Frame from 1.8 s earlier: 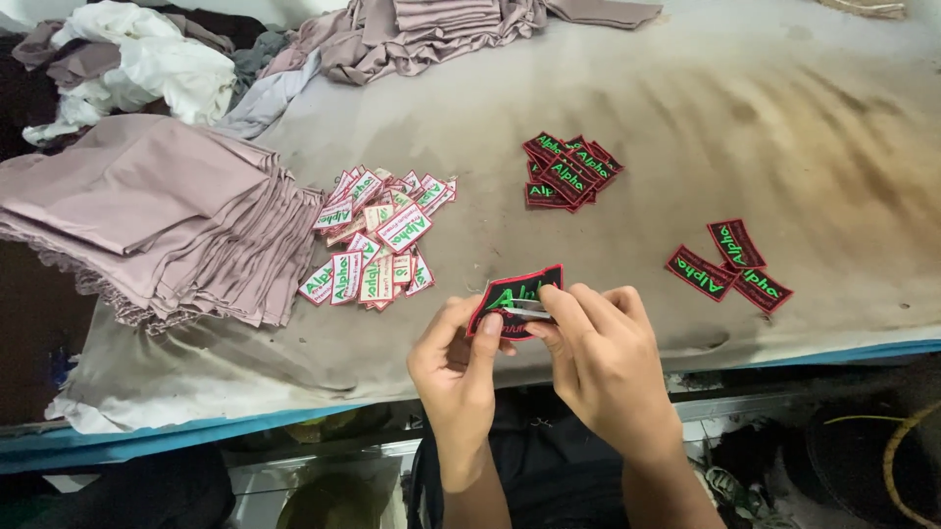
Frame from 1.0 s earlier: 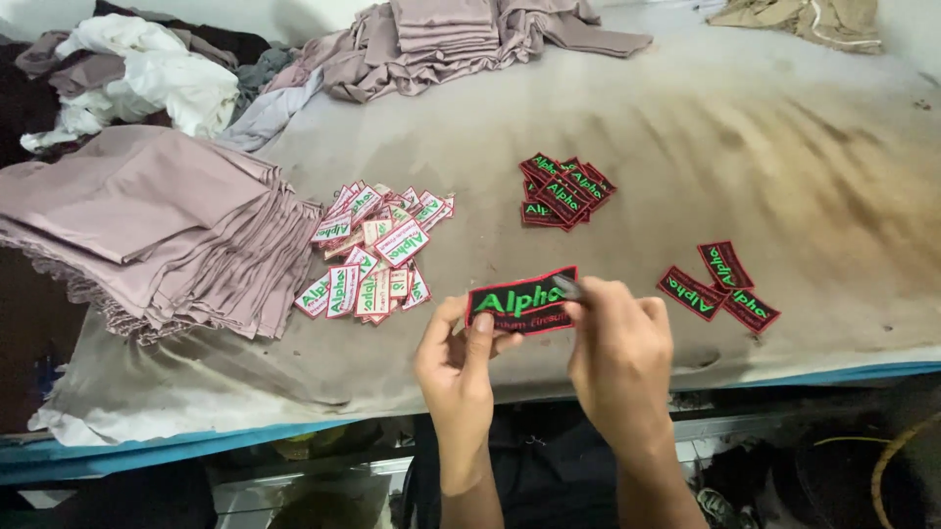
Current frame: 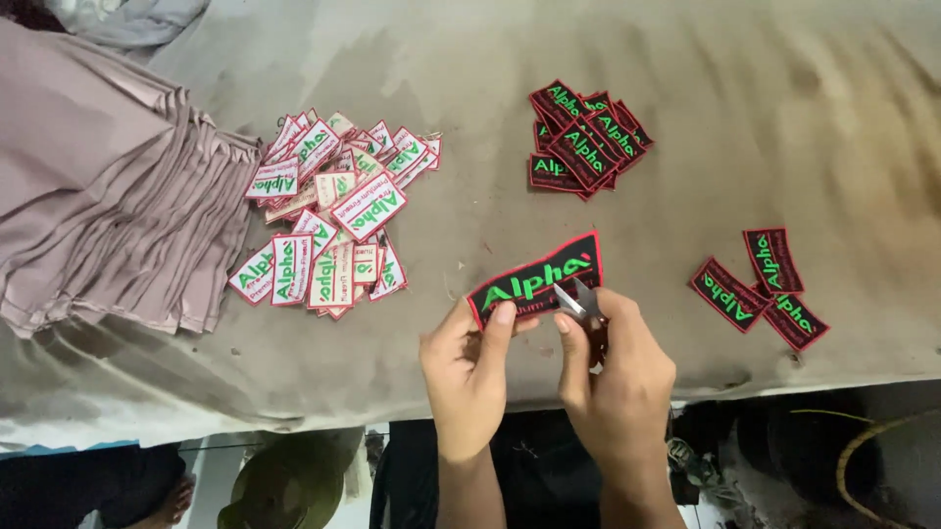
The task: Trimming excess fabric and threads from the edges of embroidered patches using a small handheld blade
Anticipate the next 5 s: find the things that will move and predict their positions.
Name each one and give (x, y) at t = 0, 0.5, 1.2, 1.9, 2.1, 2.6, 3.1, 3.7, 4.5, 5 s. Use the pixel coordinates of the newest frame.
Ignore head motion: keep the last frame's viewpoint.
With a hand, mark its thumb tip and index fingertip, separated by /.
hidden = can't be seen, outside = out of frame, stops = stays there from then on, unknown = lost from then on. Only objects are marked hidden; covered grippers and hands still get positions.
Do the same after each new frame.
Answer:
black Alpha patch with red border: (535, 282) (526, 267) (521, 265) (537, 265) (545, 261) (534, 260) (539, 263) (531, 265) (511, 264) (520, 275)
small metal thread snips: (585, 312) (571, 304) (572, 374) (547, 308) (553, 308) (545, 309) (550, 310) (533, 312) (554, 300) (555, 304)
left hand: (506, 306)/(521, 290) (495, 299)/(511, 283) (479, 292)/(499, 287) (496, 295)/(520, 289) (507, 295)/(525, 292) (498, 295)/(510, 279) (506, 300)/(517, 285) (501, 298)/(515, 290) (491, 296)/(486, 272) (513, 300)/(510, 287)
right hand: (570, 318)/(583, 307) (553, 321)/(582, 282) (526, 362)/(563, 362) (536, 322)/(550, 301) (540, 318)/(550, 302) (532, 324)/(549, 298) (538, 322)/(549, 299) (531, 328)/(535, 308) (546, 312)/(562, 309) (547, 316)/(559, 303)

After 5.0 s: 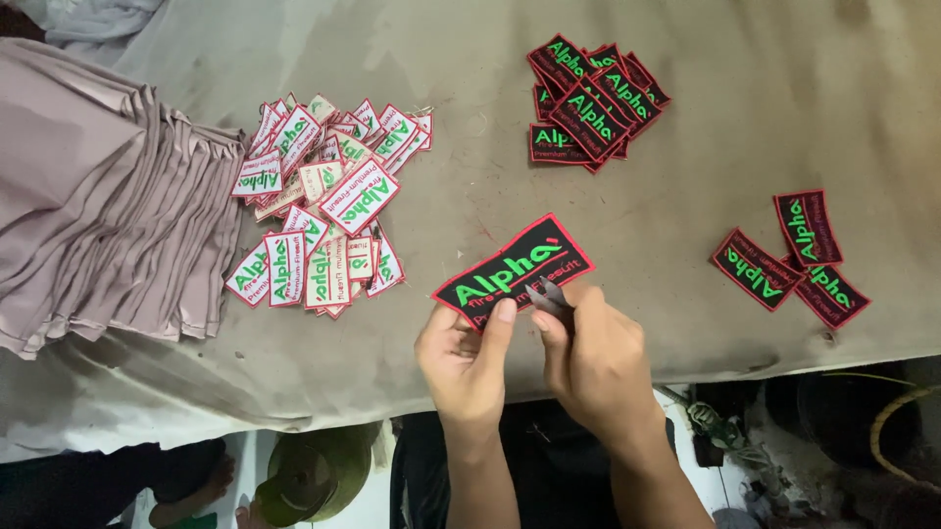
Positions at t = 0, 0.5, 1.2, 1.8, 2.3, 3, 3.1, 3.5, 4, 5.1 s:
black Alpha patch with red border: (513, 273) (510, 273) (494, 274) (489, 285) (497, 299) (494, 293) (497, 296) (504, 299) (491, 296) (490, 322)
small metal thread snips: (553, 303) (544, 310) (597, 304) (597, 322) (618, 306) (537, 316) (533, 319) (535, 314) (532, 321) (531, 347)
left hand: (505, 302)/(502, 286) (501, 300)/(498, 293) (483, 301)/(481, 304) (499, 300)/(471, 278) (496, 304)/(479, 307) (492, 303)/(467, 284) (491, 302)/(469, 291) (502, 305)/(480, 286) (492, 304)/(479, 301) (491, 335)/(478, 314)
right hand: (544, 317)/(558, 300) (532, 326)/(545, 301) (579, 311)/(592, 292) (553, 298)/(542, 316) (591, 279)/(590, 294) (523, 327)/(541, 311) (520, 328)/(538, 315) (525, 323)/(536, 309) (522, 332)/(535, 315) (523, 361)/(531, 336)

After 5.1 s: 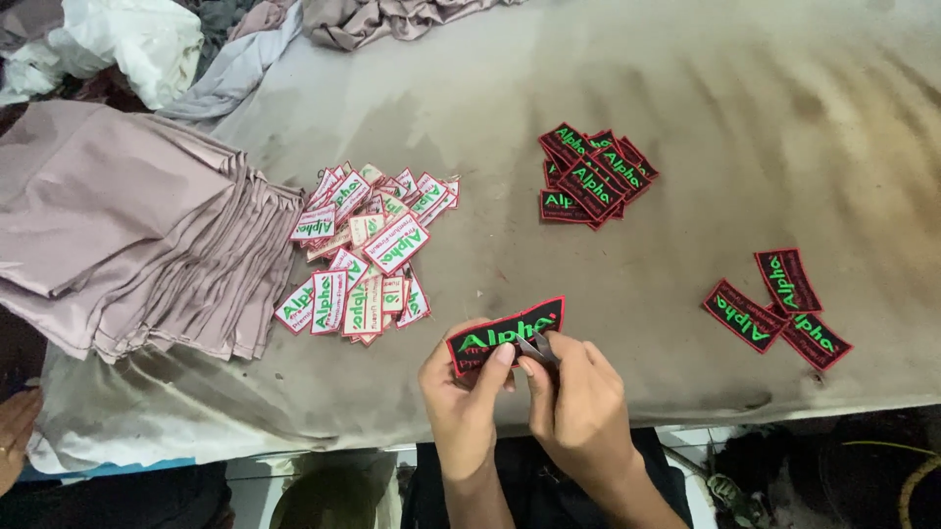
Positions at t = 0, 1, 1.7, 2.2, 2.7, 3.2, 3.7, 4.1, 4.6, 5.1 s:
black Alpha patch with red border: (506, 336) (502, 332) (503, 319) (505, 316) (507, 319) (507, 320) (497, 319) (498, 317) (489, 307) (511, 314)
small metal thread snips: (540, 353) (529, 341) (537, 333) (541, 331) (541, 330) (541, 332) (533, 335) (526, 333) (548, 333) (529, 345)
left hand: (507, 346)/(495, 330) (513, 343)/(499, 332) (504, 329)/(494, 324) (508, 329)/(493, 320) (513, 330)/(498, 326) (512, 330)/(497, 325) (504, 330)/(489, 321) (510, 324)/(498, 317) (477, 316)/(485, 306) (474, 335)/(500, 329)
right hand: (533, 363)/(540, 345) (533, 353)/(534, 349) (528, 342)/(538, 328) (533, 342)/(543, 326) (533, 341)/(546, 322) (532, 341)/(544, 330) (526, 343)/(534, 328) (528, 343)/(532, 340) (533, 342)/(544, 322) (516, 357)/(524, 353)

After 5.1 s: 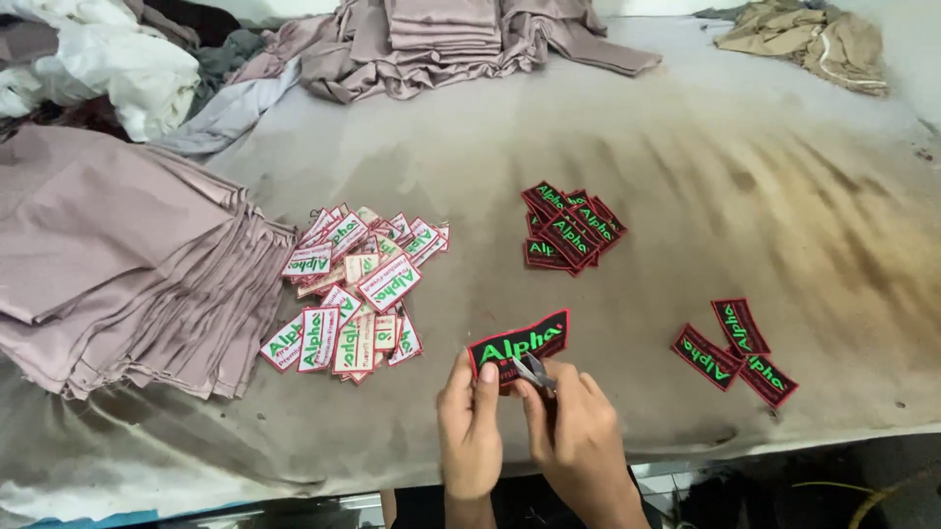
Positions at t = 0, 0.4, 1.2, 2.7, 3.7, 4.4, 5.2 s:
black Alpha patch with red border: (520, 347) (519, 350) (514, 358) (472, 377) (471, 384) (470, 378) (467, 373)
small metal thread snips: (538, 376) (532, 379) (529, 384) (530, 387) (523, 389) (519, 382) (514, 373)
left hand: (488, 366)/(509, 362) (484, 367)/(503, 364) (483, 371)/(502, 378) (488, 384)/(459, 366) (493, 386)/(466, 371) (499, 379)/(471, 362) (493, 375)/(465, 362)
right hand: (527, 387)/(532, 384) (523, 391)/(530, 378) (520, 393)/(523, 377) (519, 399)/(527, 378) (516, 401)/(518, 379) stops

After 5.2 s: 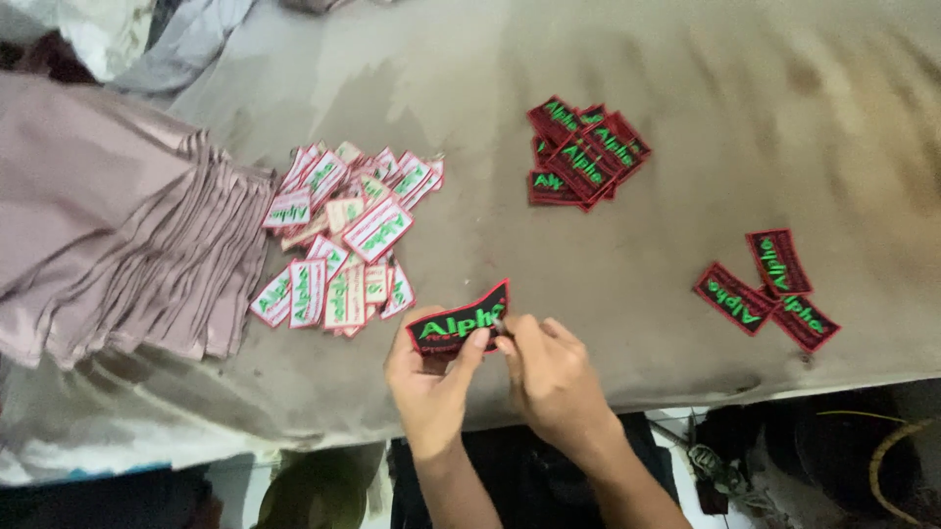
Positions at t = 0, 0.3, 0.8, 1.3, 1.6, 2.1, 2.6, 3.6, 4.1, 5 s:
black Alpha patch with red border: (460, 323) (469, 291) (572, 128) (618, 168) stops
black Alpha patch with red border: (734, 298) (734, 298) (734, 298) (729, 295) (698, 253) (498, 291) (513, 354) (512, 358) (507, 344) (513, 347)
small metal thread snips: (501, 332) (572, 292) (830, 286) (769, 307) (737, 283) (576, 334) (614, 355) (615, 366) (554, 374) (524, 369)
left hand: (481, 331)/(450, 317) (455, 297)/(461, 292) (584, 120)/(577, 110) (543, 262)/(521, 222) (501, 272)/(509, 257) (491, 310)/(499, 329) (455, 368)/(450, 335) (457, 387)/(480, 381) (459, 361)/(481, 360) (470, 391)/(486, 384)
right hand: (504, 342)/(503, 337) (573, 310)/(566, 302) (821, 293)/(821, 295) (739, 313)/(766, 331) (708, 274)/(729, 295) (539, 328)/(529, 327) (561, 340)/(555, 349) (566, 358)/(549, 354) (550, 400)/(559, 375) (527, 388)/(526, 376)

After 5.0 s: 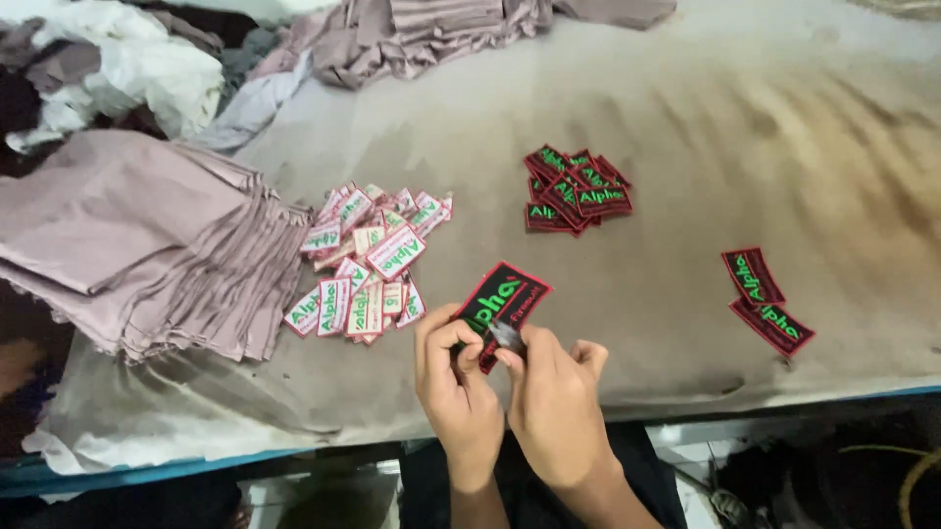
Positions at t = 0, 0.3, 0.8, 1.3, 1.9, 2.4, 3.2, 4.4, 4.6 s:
black Alpha patch with red border: (498, 313) (494, 321) (526, 311) (569, 303) (553, 307) (547, 311) (487, 310) (500, 309) (506, 305)
small metal thread snips: (510, 339) (531, 334) (607, 344) (659, 352) (630, 340) (557, 360) (493, 366) (498, 354) (504, 347)
left hand: (462, 338)/(476, 341) (446, 343)/(462, 345) (392, 361)/(381, 331) (486, 347)/(492, 340) (492, 356)/(507, 352) (481, 365)/(495, 355) (445, 364)/(462, 371) (437, 361)/(449, 366) (441, 355)/(453, 361)
right hand: (512, 352)/(514, 349) (511, 349)/(526, 321) (560, 322)/(570, 354) (604, 318)/(610, 345) (580, 331)/(631, 325) (544, 372)/(555, 344) (495, 383)/(503, 342) (509, 369)/(504, 356) (516, 362)/(512, 346)

